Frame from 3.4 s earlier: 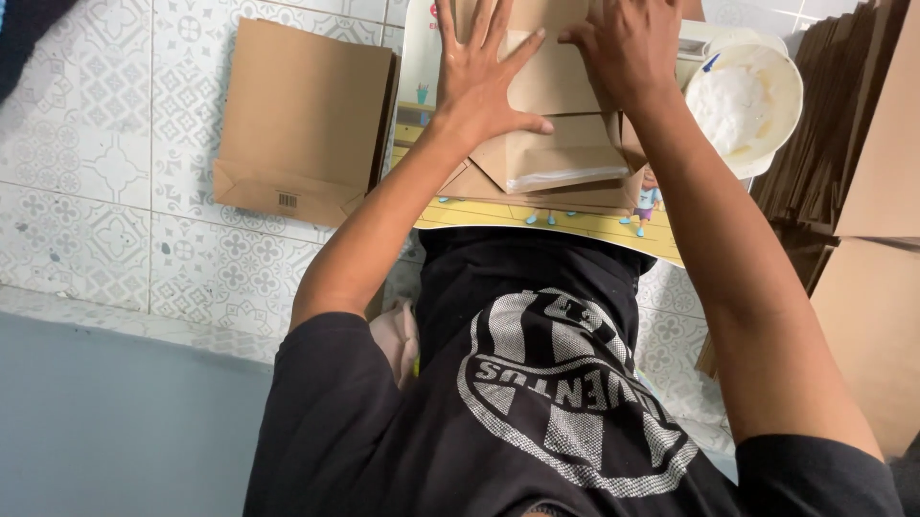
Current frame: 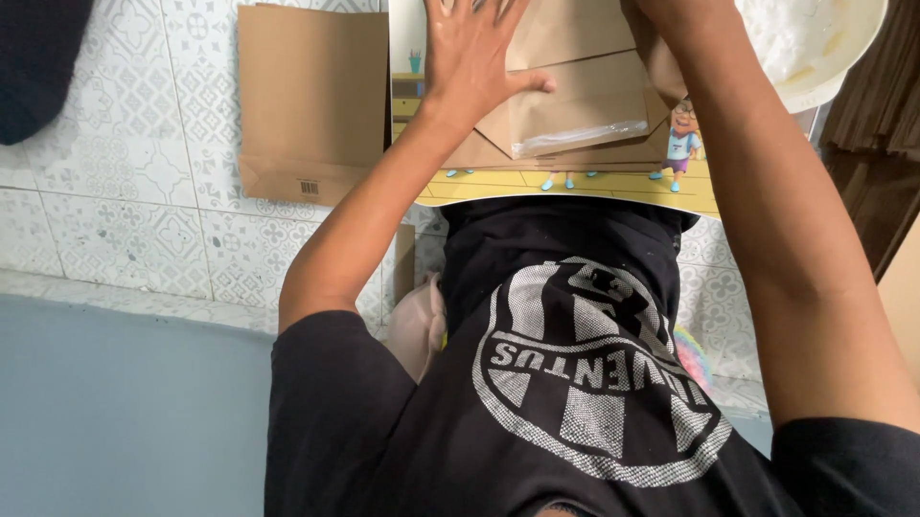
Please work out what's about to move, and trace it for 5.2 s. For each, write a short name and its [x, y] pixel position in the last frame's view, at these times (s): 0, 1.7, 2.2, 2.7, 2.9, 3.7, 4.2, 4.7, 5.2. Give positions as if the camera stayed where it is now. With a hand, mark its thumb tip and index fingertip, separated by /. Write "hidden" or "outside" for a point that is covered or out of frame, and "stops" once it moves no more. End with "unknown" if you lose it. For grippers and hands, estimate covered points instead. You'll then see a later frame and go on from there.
brown paper bag: [568, 60] [574, 68] [569, 62] [560, 66] [559, 72] [559, 83] [563, 90] [550, 101] [549, 104]
thin blue-tipped glue brush: hidden hidden hidden hidden [815, 30] [792, 70] [794, 90] [696, 167] [682, 173]
left hand: [561, 76]/outside [560, 104]/[593, 16] [494, 36]/[498, 12] [464, 107]/[464, 90] [465, 111]/[463, 87] [469, 125]/[467, 94] [487, 138]/[467, 91] [470, 132]/[466, 98] [470, 131]/[466, 97]

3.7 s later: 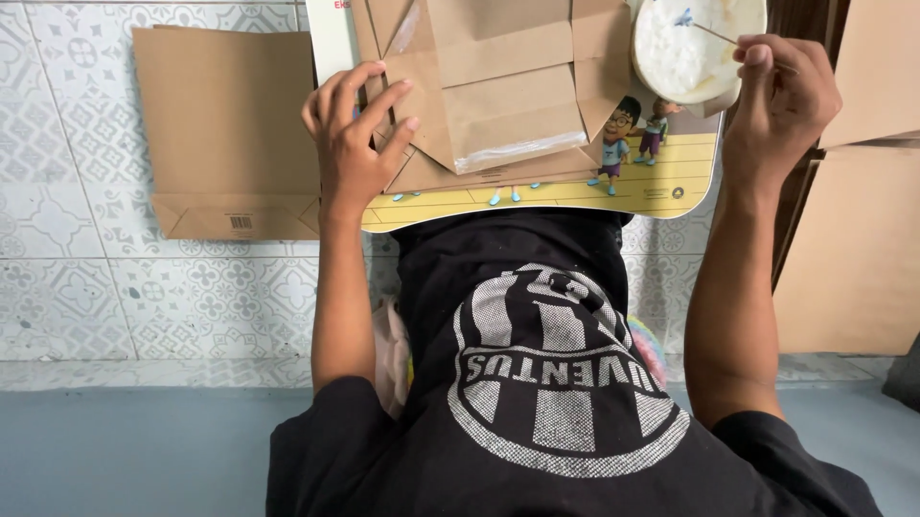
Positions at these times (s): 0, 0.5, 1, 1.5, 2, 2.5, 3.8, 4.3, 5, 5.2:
brown paper bag: [503, 69] [508, 75] [497, 88] [496, 91] stops
thin blue-tipped glue brush: [724, 39] [727, 57] [646, 141] [634, 148] [657, 131] [653, 130] [627, 166] [741, 66] [737, 64] [755, 56]
left hand: [416, 121]/[409, 88] [437, 132]/[409, 86] [418, 127]/[409, 92] [418, 127]/[409, 91] [419, 128]/[411, 93] [422, 130]/[414, 95] [420, 118]/[408, 101] stops
right hand: [750, 41]/[740, 41] [767, 56]/[747, 65] [685, 136]/[672, 141] [658, 148]/[656, 152] [694, 127]/[682, 136] [680, 128]/[671, 130] [645, 165]/[645, 169] [765, 76]/[752, 77] [769, 64]/[756, 66] [796, 69]/[781, 65]

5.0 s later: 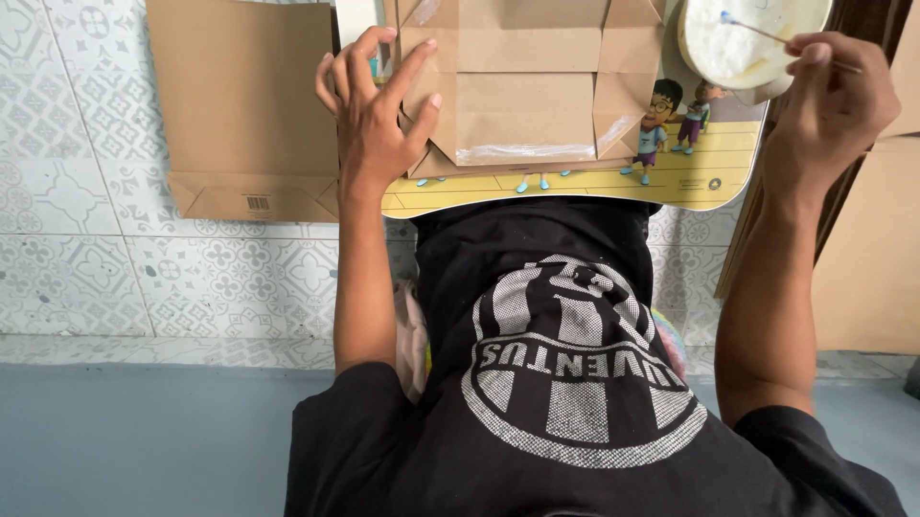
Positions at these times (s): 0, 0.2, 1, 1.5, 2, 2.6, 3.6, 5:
thin blue-tipped glue brush: [778, 39] [800, 28] [690, 33] [690, 28] [691, 22] hidden [700, 30] [788, 51]
left hand: [436, 100]/[433, 46] [436, 100]/[433, 46] [435, 100]/[431, 47] [440, 103]/[434, 48] [439, 102]/[436, 47] [438, 102]/[433, 49] [438, 101]/[433, 45] [428, 86]/outside
right hand: [814, 38]/[798, 40] [845, 42]/[828, 38] [711, 30]/[701, 31] outside [712, 18]/[701, 23] outside [721, 29]/[710, 30] [815, 53]/[803, 56]

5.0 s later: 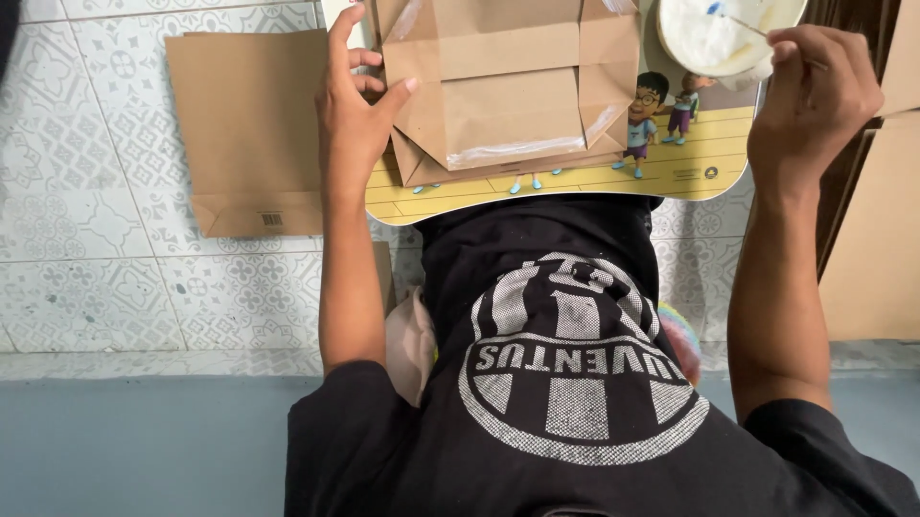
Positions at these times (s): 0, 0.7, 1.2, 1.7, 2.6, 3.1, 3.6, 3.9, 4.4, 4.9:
brown paper bag: [509, 66] [520, 62] [517, 62] [519, 56] [440, 67] [434, 69] [438, 66] [440, 65] [440, 59] [439, 55]
thin blue-tipped glue brush: [760, 32] [789, 32] [760, 50] [799, 38] [563, 141] [522, 157] [538, 154] [583, 126] [573, 136] [580, 129]
left hand: [409, 92]/[356, 11] [392, 81]/[357, 9] [408, 74]/[393, 47] [381, 70]/[351, 21] [468, 117]/[443, 120] [464, 115]/[440, 120] [465, 116]/[429, 105] [466, 116]/[423, 88] [468, 117]/[431, 92] [468, 119]/[432, 95]
right hand: [788, 30]/[776, 35] [822, 42]/[803, 44] [794, 56]/[775, 55] [836, 60]/[820, 46] [572, 148]/[570, 144] [532, 175]/[528, 168] [547, 171]/[543, 166] [594, 139]/[592, 137] [584, 147]/[582, 145] [590, 141]/[588, 139]

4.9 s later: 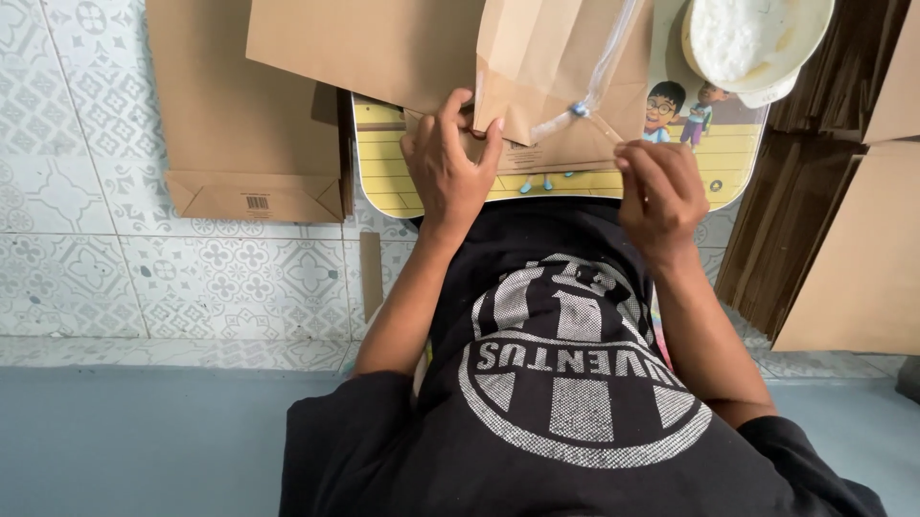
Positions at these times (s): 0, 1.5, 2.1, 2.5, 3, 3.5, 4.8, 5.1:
brown paper bag: [474, 52] [496, 14] [496, 15] [502, 31] [511, 59] [520, 51] [509, 39] [517, 42]
thin blue-tipped glue brush: [614, 139] [679, 18] outside [827, 4] [807, 36] [826, 48] stops
left hand: [496, 120]/[464, 91] [500, 125]/[469, 90] [497, 129]/[469, 91] [436, 119]/[435, 68] [401, 96]/[418, 42] [399, 58]/[409, 2] [456, 60]/[432, 42] [458, 67]/[430, 52]
right hand: [621, 152]/[622, 150] [678, 25]/[679, 21] outside [875, 10]/outside [862, 21]/[842, 39] outside outside/[577, 33] [568, 1]/[598, 55]

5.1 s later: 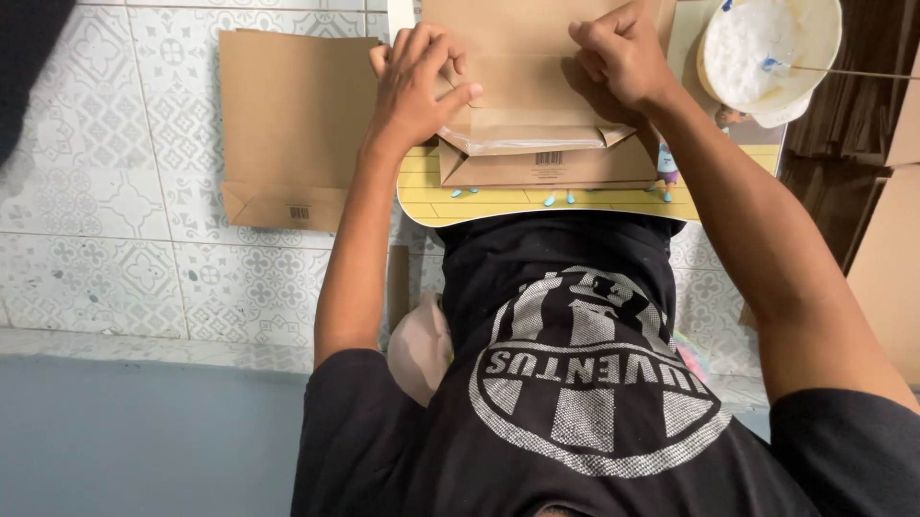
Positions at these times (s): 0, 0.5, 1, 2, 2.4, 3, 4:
brown paper bag: [532, 66] [546, 79] [548, 75] [541, 74] [529, 84] [519, 70] [529, 53]
left hand: [478, 89]/[453, 75] [569, 38]/[548, 47] [534, 23]/[510, 61] [493, 63]/[490, 84] [467, 201]/[473, 77] [464, 108]/[462, 54] [472, 107]/[457, 64]
right hand: [578, 31]/[607, 78] [592, 27]/[605, 70] [599, 24]/[615, 71] [605, 60]/[628, 104] [613, 187]/[595, 56] [584, 96]/[571, 26] [505, 55]/[531, 90]

